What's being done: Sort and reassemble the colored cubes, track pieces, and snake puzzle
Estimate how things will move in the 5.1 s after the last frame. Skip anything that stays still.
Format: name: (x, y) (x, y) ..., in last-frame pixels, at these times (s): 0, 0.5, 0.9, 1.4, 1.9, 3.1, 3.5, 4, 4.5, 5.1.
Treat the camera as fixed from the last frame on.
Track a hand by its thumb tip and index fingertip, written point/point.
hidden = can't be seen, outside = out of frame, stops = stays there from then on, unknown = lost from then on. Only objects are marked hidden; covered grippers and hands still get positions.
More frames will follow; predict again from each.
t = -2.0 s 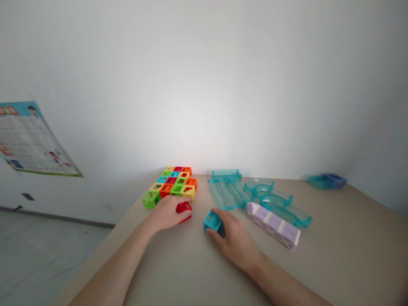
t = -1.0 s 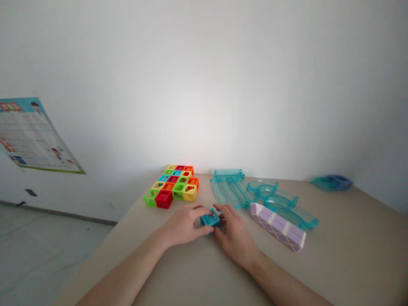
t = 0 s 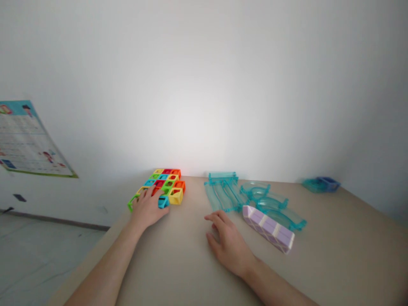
straight teal track piece: (212, 197) (212, 197) (212, 197) (202, 193) (201, 193) (187, 188) (189, 184) stops
straight teal track piece: (221, 197) (221, 197) (221, 197) (215, 198) (210, 197) (206, 196) (204, 198) (195, 189) stops
straight teal track piece: (230, 196) (230, 196) (230, 196) (230, 196) (230, 196) (230, 196) (230, 196) (229, 191) (220, 184) (203, 193)
straight teal track piece: (236, 196) (236, 196) (236, 196) (236, 196) (236, 196) (236, 196) (236, 196) (234, 190) (224, 183) (206, 193)
left hand: (166, 206)/(163, 193) (173, 197)/(174, 187) (209, 226)/(214, 206) (212, 215)/(215, 210) (203, 211)/(207, 211) (210, 215)/(212, 203) (206, 215)/(205, 198) (195, 204)/(198, 198) (207, 208)/(209, 193) (204, 199)/(203, 205)
right hand: (213, 234)/(204, 218) (229, 219)/(223, 207) (235, 210)/(230, 200) (227, 212)/(226, 205) (215, 216)/(210, 211) (216, 217)/(209, 217) (228, 210)/(224, 199) (236, 208)/(229, 201) (225, 205)/(219, 204) (209, 217)/(206, 203)

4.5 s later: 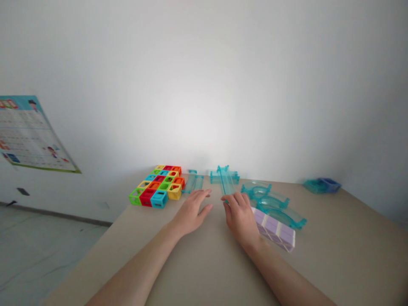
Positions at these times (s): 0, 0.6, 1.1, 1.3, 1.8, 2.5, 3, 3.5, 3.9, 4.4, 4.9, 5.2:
straight teal track piece: (224, 182) (207, 190) (197, 188) (191, 185) (191, 186) (186, 190) (186, 199) (185, 202) (185, 206) (185, 206) (185, 206) (186, 200)
straight teal track piece: (228, 181) (210, 190) (211, 190) (205, 189) (205, 177) (206, 181) stops
straight teal track piece: (224, 179) (224, 179) (224, 179) (224, 179) (224, 179) (224, 179) (225, 177) (193, 182) (183, 181) (184, 182) (207, 189) (222, 189)
straight teal track piece: (224, 174) (224, 174) (224, 174) (224, 174) (224, 174) (224, 174) (226, 173) (198, 180) (206, 177) (202, 185) hidden hidden
left hand: (210, 205)/(212, 191) (207, 197)/(206, 202) (191, 189)/(194, 195) (183, 188)/(188, 193) (182, 190)/(187, 191) (185, 195)/(182, 197) (185, 191)/(179, 194) (187, 195)/(195, 187) (177, 194)/(187, 184) (179, 192)/(187, 183) (196, 205)/(209, 194) (184, 194)/(189, 191)
right hand: (228, 203)/(221, 201) (212, 214)/(209, 200) (215, 209)/(216, 208) (211, 202)/(211, 201) (205, 188)/(206, 187) (222, 187)/(218, 173) (224, 181)/(221, 179) (202, 192)/(201, 196) (211, 186)/(207, 187) (209, 194)/(198, 191) (210, 198)/(214, 192) (224, 192)/(224, 188)

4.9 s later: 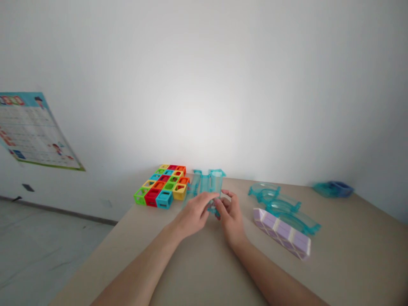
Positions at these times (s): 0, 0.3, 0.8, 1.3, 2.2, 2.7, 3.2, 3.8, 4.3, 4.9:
straight teal track piece: (189, 195) (192, 193) (195, 192) (196, 200) (198, 192) (196, 202) stops
straight teal track piece: (215, 190) (230, 191) (229, 195) (229, 195) (229, 195) (229, 195) (229, 195) (229, 195) (229, 194) (233, 195)
long curved teal track piece: (296, 219) (296, 219) (296, 219) (285, 212) (286, 209) (230, 217) (204, 200) (204, 200) (203, 199) (206, 189)
short curved teal track piece: (278, 207) (278, 207) (278, 207) (279, 206) (281, 207) (241, 226) (234, 210) (229, 197) (223, 199) (223, 199)
left hand: (204, 207)/(219, 196) (191, 196)/(196, 192) (195, 198)/(199, 198) (187, 200)/(201, 194) (201, 201)/(212, 206) (234, 227)/(226, 200) (202, 191)/(196, 194) (203, 190)/(196, 191) (201, 189)/(194, 191) (212, 193)/(203, 188)
right hand: (219, 201)/(222, 194) (232, 194)/(232, 190) (230, 205)/(230, 195) (287, 207)/(281, 199) (300, 215)/(289, 202) (243, 225)/(239, 208) unknown

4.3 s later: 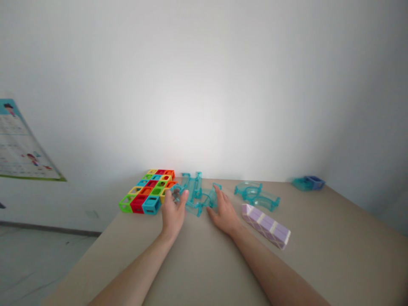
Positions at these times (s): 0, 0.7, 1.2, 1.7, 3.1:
long curved teal track piece: (187, 201) (190, 191) (190, 185) (181, 188) (180, 188)
purple and white snake puzzle: (266, 226) (266, 226) (266, 226) (290, 229) (291, 229)
left hand: (185, 192)/(179, 194) (195, 194)/(188, 190) (195, 196)/(193, 205) (173, 187)/(174, 196) (182, 192)/(183, 197)
right hand: (210, 207)/(214, 186) (204, 206)/(201, 199) (216, 200)/(215, 188) (245, 196)/(247, 187) (240, 198)/(241, 193)

